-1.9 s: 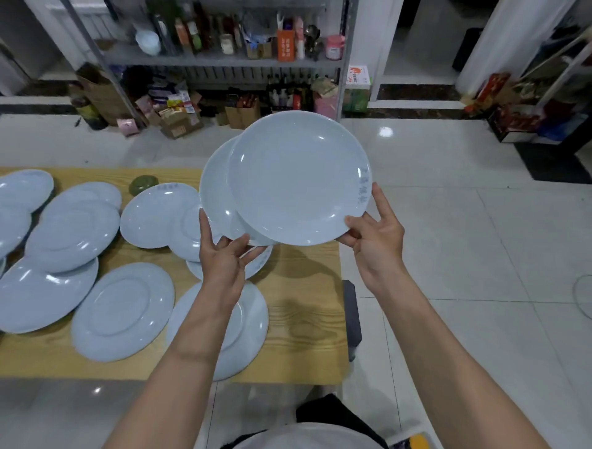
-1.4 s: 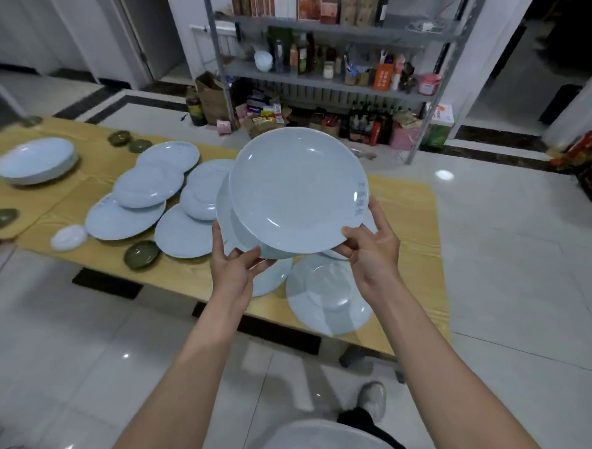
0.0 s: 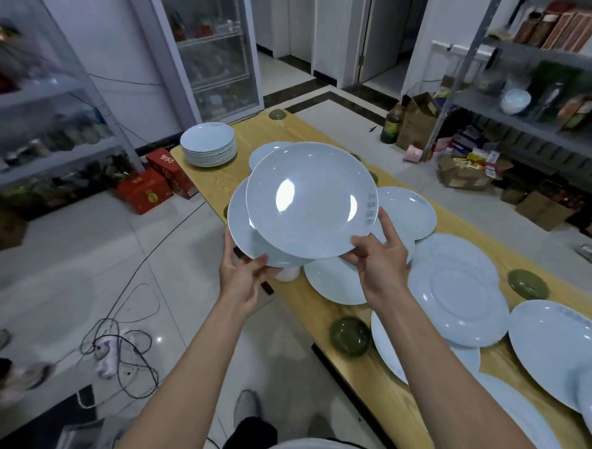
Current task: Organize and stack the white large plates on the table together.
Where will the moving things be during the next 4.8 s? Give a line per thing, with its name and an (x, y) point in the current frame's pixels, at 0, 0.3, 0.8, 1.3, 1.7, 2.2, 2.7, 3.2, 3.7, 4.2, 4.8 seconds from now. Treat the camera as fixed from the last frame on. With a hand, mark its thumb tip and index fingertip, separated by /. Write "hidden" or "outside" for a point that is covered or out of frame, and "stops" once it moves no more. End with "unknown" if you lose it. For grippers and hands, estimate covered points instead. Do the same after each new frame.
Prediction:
large white plate: (312, 200) (289, 180) (285, 159) (288, 146) (295, 150) (296, 156) (291, 166) (288, 175) (288, 176) (287, 175) (282, 164)
large white plate: (248, 231) (216, 199) (208, 163) (233, 147) (243, 148) (249, 152) (251, 161) (247, 164) (249, 169) (254, 172) hidden
left hand: (272, 258)/(239, 220) (239, 223)/(211, 191) (222, 188)/(203, 163) (235, 165)/(223, 145) (243, 164)/(234, 147) (248, 164)/(245, 148) (251, 165)/(253, 149) (249, 168)/(254, 152) (246, 169)/(254, 152) (243, 158)/(251, 149) (298, 158)/(312, 149)
right hand: (349, 239)/(375, 207) (301, 208)/(331, 185) (277, 174)/(306, 158) (284, 150)/(307, 140) (288, 149)/(311, 144) (283, 152)/(308, 150) (278, 160)/(302, 162) (276, 168)/(300, 172) (276, 172)/(293, 176) (280, 173)/(292, 176) (303, 177)/(325, 164)

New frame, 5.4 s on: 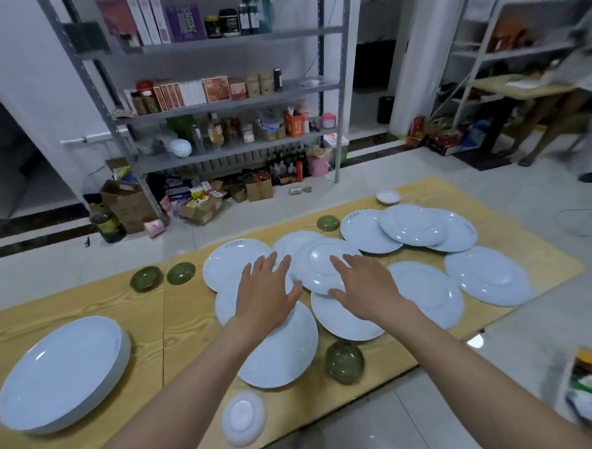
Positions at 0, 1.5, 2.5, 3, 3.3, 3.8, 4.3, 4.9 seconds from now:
large white plate: (324, 264) (328, 275) (329, 250) (372, 233) (384, 261) (390, 264) (382, 262) (384, 272)
left hand: (298, 277)/(287, 251) (321, 259)/(301, 255) (318, 249)/(293, 233) (344, 215)/(349, 221) (371, 268)/(361, 254) (363, 285)/(346, 276) (340, 318)/(324, 309) (340, 326)/(318, 319)
right hand: (328, 283)/(331, 250) (347, 246)/(360, 241) (353, 233)/(365, 220) (421, 205)/(408, 215) (440, 253)/(429, 245) (444, 263)/(434, 244) (431, 268)/(427, 249) (429, 277)/(427, 257)

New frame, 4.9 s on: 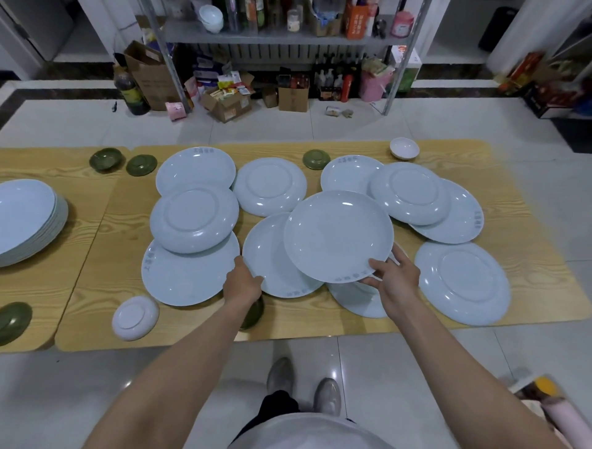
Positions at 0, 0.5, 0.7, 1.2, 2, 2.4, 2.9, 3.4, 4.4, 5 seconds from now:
large white plate: (339, 236) (330, 235) (329, 231) (320, 217) (199, 231) (83, 258) outside outside outside outside
large white plate: (276, 257) (272, 255) (271, 255) (251, 245) (139, 311) outside outside outside outside outside
left hand: (260, 274)/(244, 259) (254, 262)/(239, 245) (256, 267)/(243, 246) (248, 276)/(225, 249) (157, 337)/(103, 312) (17, 391)/outside outside outside outside outside
right hand: (367, 262)/(383, 238) (359, 261)/(376, 237) (358, 258)/(373, 235) (357, 250)/(371, 221) (251, 272)/(280, 218) (130, 316)/(176, 250) (8, 309)/(65, 245) outside/(13, 169) outside/(22, 181) outside/(34, 196)

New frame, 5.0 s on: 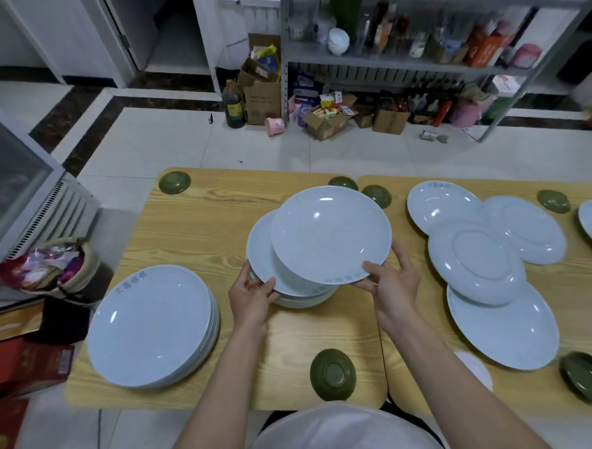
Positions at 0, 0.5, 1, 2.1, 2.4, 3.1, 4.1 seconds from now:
large white plate: (331, 234) (308, 250) (303, 251) (294, 251) (294, 251) (294, 251) hidden
large white plate: (271, 259) (258, 270) (264, 287) hidden hidden hidden hidden
left hand: (276, 279)/(247, 261) (272, 284)/(250, 261) (268, 289)/(249, 262) (283, 261)/(283, 246) (409, 271)/(403, 239) outside outside
right hand: (359, 263)/(385, 239) (334, 274)/(357, 246) (334, 277)/(351, 249) (346, 273)/(349, 258) (442, 287)/(443, 251) outside outside

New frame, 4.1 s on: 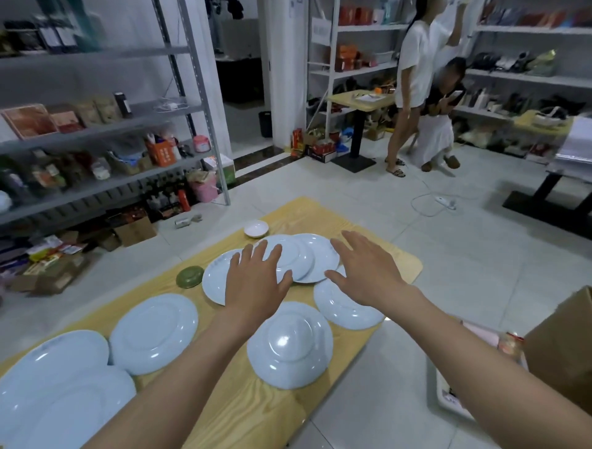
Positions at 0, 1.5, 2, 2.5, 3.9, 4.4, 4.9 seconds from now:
large white plate: (287, 256) (281, 259) (278, 267) (274, 252) (315, 220) (346, 210) (337, 212)
left hand: (288, 270)/(276, 245) (270, 257)/(254, 257) (266, 259)/(245, 270) (261, 246)/(239, 256) (298, 225)/(281, 220) (322, 248)/(307, 233) (318, 260)/(300, 255)
right hand: (326, 265)/(332, 233) (299, 242)/(303, 231) (293, 247)/(302, 247) (291, 236)/(297, 232) (348, 219)/(344, 200) (374, 219)/(379, 197) (368, 217)/(370, 200)

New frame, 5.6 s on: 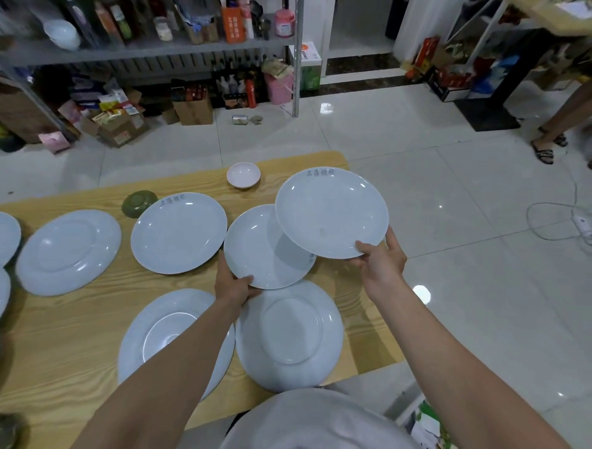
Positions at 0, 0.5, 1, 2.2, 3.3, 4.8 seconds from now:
large white plate: (332, 212) (327, 207) (302, 205) outside outside outside
large white plate: (268, 247) (263, 243) (237, 253) outside outside outside
left hand: (252, 279)/(234, 244) (252, 275)/(222, 248) (239, 284)/(199, 256) outside outside outside
right hand: (351, 246)/(375, 217) (350, 240)/(372, 210) (335, 244)/(358, 201) outside outside outside

